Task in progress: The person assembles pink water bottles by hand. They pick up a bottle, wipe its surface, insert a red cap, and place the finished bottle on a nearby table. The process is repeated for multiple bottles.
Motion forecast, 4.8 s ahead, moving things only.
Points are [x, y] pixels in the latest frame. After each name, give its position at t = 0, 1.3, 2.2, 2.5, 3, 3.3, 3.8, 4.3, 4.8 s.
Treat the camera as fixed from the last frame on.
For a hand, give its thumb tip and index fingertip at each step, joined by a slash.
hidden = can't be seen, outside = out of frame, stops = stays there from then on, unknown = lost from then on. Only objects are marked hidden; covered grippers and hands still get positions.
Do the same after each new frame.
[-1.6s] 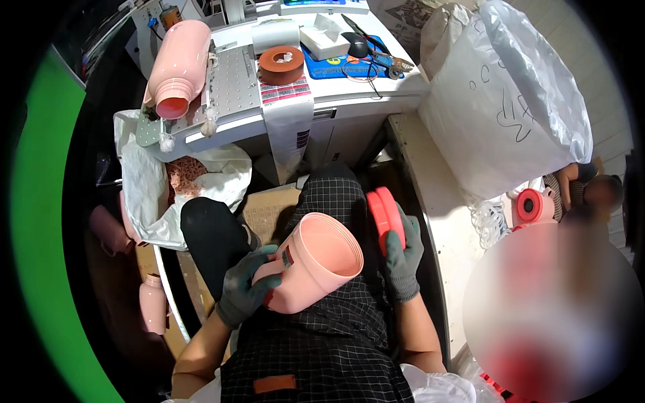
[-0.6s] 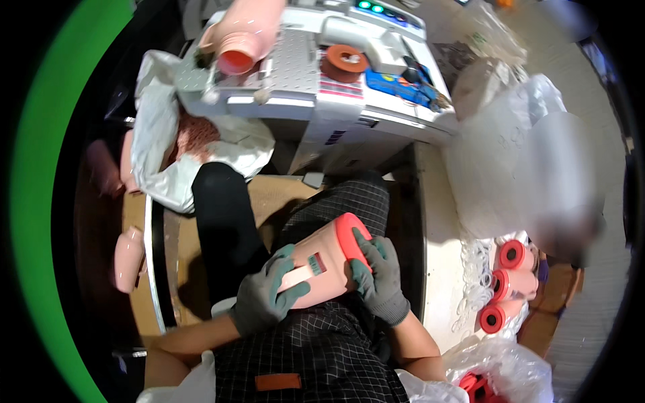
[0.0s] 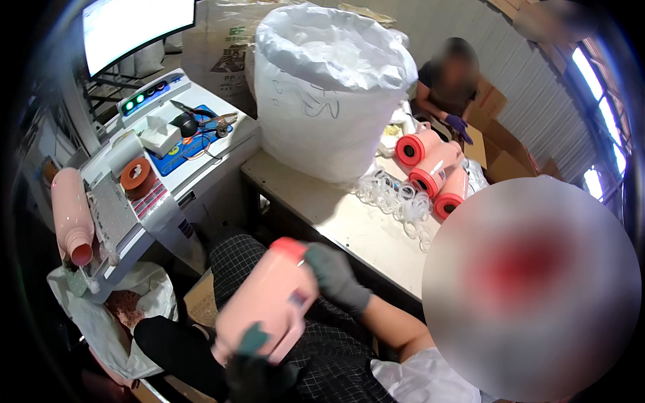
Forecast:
pink bottle with handle: hidden outside [227, 351] [234, 363] [231, 366] [240, 369] [216, 312] [226, 346] [225, 345]
left hand: [282, 360]/[256, 339] outside [182, 332]/[165, 321] [161, 284]/[140, 259] [160, 280]/[138, 255] [178, 298]/[162, 278] [205, 363]/[142, 339] [257, 340]/[222, 286] [243, 356]/[206, 314]
right hand: [301, 260]/[294, 247] [207, 316]/[198, 306] [196, 302]/[198, 305] [196, 307]/[197, 310] [199, 313]/[201, 315] [201, 309]/[201, 310] [197, 275]/[196, 285] [252, 332]/[225, 328] [263, 304]/[250, 302]

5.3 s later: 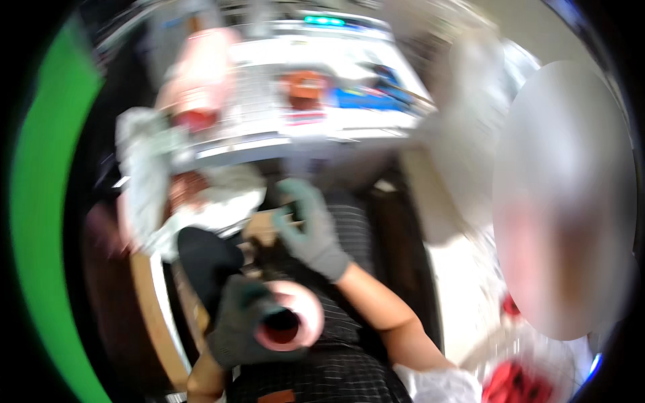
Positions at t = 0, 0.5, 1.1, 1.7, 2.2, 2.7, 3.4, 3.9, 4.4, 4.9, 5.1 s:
pink bottle with handle: [290, 316] [293, 288] [297, 283] [296, 301] [282, 290] [292, 295] [308, 292] [314, 276] stops
translucent sealing ring: hidden [475, 261] [406, 220] hidden hidden hidden hidden hidden hidden hidden hidden
small red and grey sticker: hidden hidden hidden hidden hidden hidden [316, 165] [334, 179] [320, 172] stops
left hand: [295, 345]/[282, 299] [285, 283]/[284, 235] [298, 279]/[279, 216] [298, 294]/[294, 280] [284, 274]/[279, 256] [292, 282]/[290, 264] [299, 210]/[292, 194] [306, 198]/[310, 183] [313, 175]/[309, 168] [308, 172]/[305, 169] [305, 173]/[301, 170]
right hand: [274, 222]/[286, 188] [467, 253]/[472, 253] [417, 227]/[419, 213] [293, 295]/[288, 273] [272, 295]/[279, 268] [291, 308]/[291, 294] [328, 310]/[338, 294] [349, 194]/[344, 175] [314, 182]/[310, 170] [307, 186]/[302, 175] [308, 187]/[303, 175]

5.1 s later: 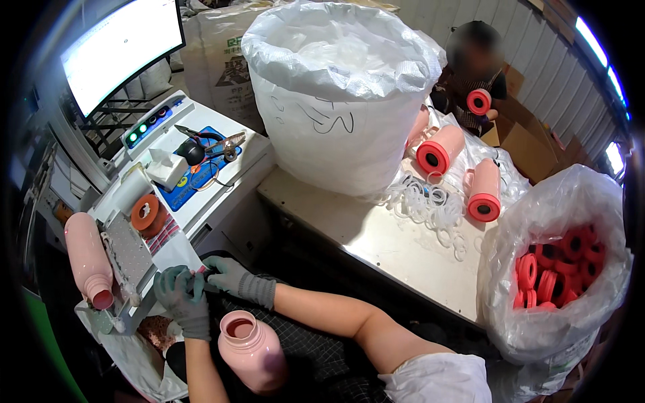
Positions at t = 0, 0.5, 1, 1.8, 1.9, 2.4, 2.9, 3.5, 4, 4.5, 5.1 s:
pink bottle with handle: [89, 258] [89, 258] [89, 258] [89, 258] [89, 258] [131, 335] outside [223, 402] [243, 353] [272, 363] [276, 357]
pink bottle with handle: [252, 351] [277, 356] [242, 347] [243, 352] [240, 345] [180, 211] [88, 254] [82, 261] [87, 264] stops
small red and grey sticker: [202, 270] [195, 318] [193, 375] [210, 350] [204, 327] [136, 179] hidden hidden hidden hidden hidden
left hand: [195, 276]/[189, 277] [256, 352]/[255, 349] [206, 379]/[201, 374] [204, 389]/[201, 393] [177, 376]/[164, 375] [178, 361]/[169, 358] [248, 402]/[246, 398] [243, 394]/[231, 395] [206, 391]/[182, 382] [239, 356]/[234, 339] [243, 365]/[233, 346]
right hand: [209, 280]/[201, 273] [286, 307]/[281, 312] [307, 368]/[284, 317] [300, 368]/[275, 323] [292, 349]/[274, 307] [223, 274]/[228, 201] [114, 285]/[89, 282] [110, 307]/[83, 294] [269, 318]/[255, 299] [506, 223]/[506, 214] [512, 230]/[521, 217]

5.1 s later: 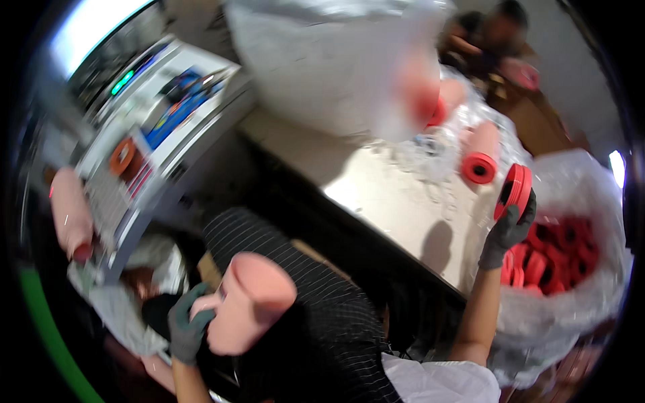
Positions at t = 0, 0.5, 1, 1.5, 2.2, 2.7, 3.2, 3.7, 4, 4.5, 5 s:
pink bottle with handle: [247, 304] [219, 325] [223, 334] [233, 312] hidden hidden hidden hidden hidden hidden hidden
pink bottle with handle: [127, 343] [127, 343] [127, 343] [127, 343] [127, 343] [127, 343] [142, 331] [151, 366] [159, 314] [234, 310] [218, 322]
pink bottle with handle: [159, 373] [159, 373] [159, 373] [159, 373] [159, 373] [173, 394] [187, 395] stops
red round cap: [514, 192] [250, 279] [256, 286] [268, 246] hidden hidden hidden hidden hidden hidden hidden
pink cross-shaped plastic scrap: hidden hidden hidden hidden hidden hidden hidden hidden hidden [241, 308] [200, 298]
left hand: [213, 311]/[206, 290] [227, 327]/[223, 310] [248, 340]/[228, 319] [232, 352]/[203, 333] [169, 352]/[165, 358] [163, 373]/[167, 372] [155, 348]/[158, 351] [164, 373]/[162, 380] [187, 366]/[178, 367] [261, 318]/[223, 267] [274, 320]/[240, 277]
right hand: [512, 201]/[523, 191] [271, 304]/[244, 277] [273, 309]/[252, 279] [287, 250]/[281, 230] [329, 178]/[321, 166] [264, 206]/[259, 205] [255, 217]/[257, 215] [224, 246]/[223, 240] [192, 343]/[151, 308] [260, 301]/[244, 292] [270, 313]/[261, 306]

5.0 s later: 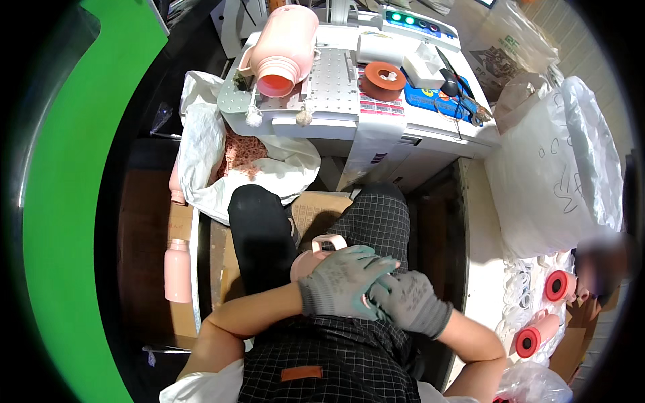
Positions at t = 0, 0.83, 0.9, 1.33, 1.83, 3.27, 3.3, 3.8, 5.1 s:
pink bottle with handle: [324, 270] [318, 284] [321, 283] [371, 270] [362, 273] [366, 271] [369, 270] [334, 280] [351, 280]
translucent sealing ring: hidden hidden hidden hidden [527, 284] hidden hidden hidden [343, 270]
pink cross-shaped plastic scrap: [353, 247] [314, 178] [273, 158] hidden hidden hidden hidden hidden hidden
left hand: [376, 313]/[397, 265] [345, 327]/[345, 282] [347, 325]/[349, 280] [333, 286]/[358, 239] [337, 263]/[357, 224] [348, 293]/[349, 272] [348, 291]/[352, 269] [326, 252]/[329, 233] [346, 257]/[358, 241]
right hand: [377, 305]/[377, 294] [322, 191]/[337, 151] [318, 187]/[337, 149] [446, 271]/[444, 272] [515, 290]/[518, 287] [343, 303]/[355, 276] [343, 299]/[358, 271] [311, 261]/[317, 249] [334, 294]/[345, 287]

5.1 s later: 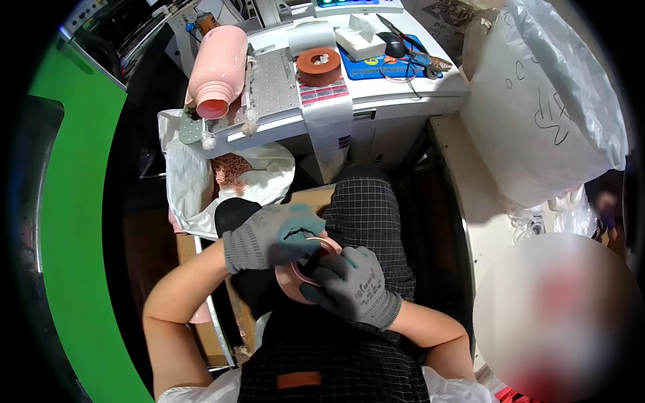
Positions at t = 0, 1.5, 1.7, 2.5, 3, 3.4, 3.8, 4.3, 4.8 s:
pink bottle with handle: [218, 70] [218, 70] [218, 70] [218, 70] [218, 70] [218, 70] [218, 70] [215, 69] [250, 288]
pink bottle with handle: [307, 270] [342, 245] [347, 244] [341, 266] [354, 272] [361, 272] [353, 262] [398, 135] [220, 73]
left hand: [313, 248]/[322, 229] [294, 237]/[294, 224] [300, 239]/[294, 218] [329, 205]/[325, 182] [342, 224]/[349, 208] [344, 233]/[348, 201] [324, 233]/[322, 222] [226, 131]/[224, 117] [270, 283]/[262, 271]
right hand: [310, 286]/[321, 278] [379, 300]/[399, 260] [381, 297]/[392, 269] [338, 298]/[336, 236] [350, 320]/[348, 259] [350, 313]/[354, 255] [383, 322]/[407, 272] [439, 217]/[457, 162] [239, 115]/[250, 60]

